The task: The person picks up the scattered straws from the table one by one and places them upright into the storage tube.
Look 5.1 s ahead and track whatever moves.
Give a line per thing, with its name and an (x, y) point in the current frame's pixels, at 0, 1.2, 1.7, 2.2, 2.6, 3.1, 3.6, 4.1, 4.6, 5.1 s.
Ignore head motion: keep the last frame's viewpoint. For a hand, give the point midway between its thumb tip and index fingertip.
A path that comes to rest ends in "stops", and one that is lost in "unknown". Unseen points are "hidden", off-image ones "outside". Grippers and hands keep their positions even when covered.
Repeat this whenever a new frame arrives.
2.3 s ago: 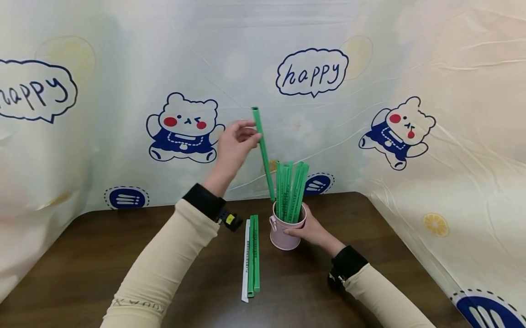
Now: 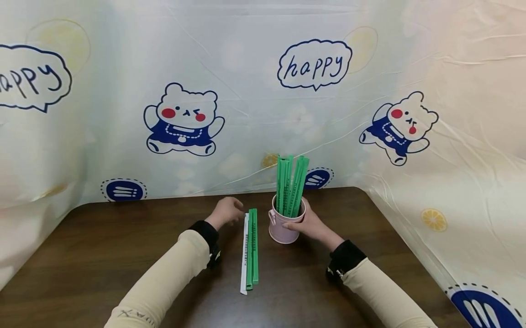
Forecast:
white wrapped straw: (245, 253) hidden (286, 174) (291, 187) stops
green wrapped straw: (250, 250) (250, 250) (250, 250) (250, 250) (250, 250) (250, 250) (250, 250) (244, 252) (261, 205) (280, 153)

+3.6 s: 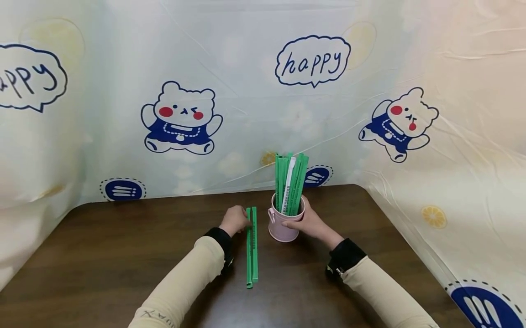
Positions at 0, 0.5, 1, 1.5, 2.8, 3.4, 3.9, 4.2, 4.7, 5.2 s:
green wrapped straw: (249, 248) (240, 250) (256, 204) (275, 151) (311, 189) stops
green wrapped straw: (255, 244) (255, 244) (255, 244) (255, 244) (255, 244) (246, 247) (233, 253) (226, 251) (261, 139) (316, 196)

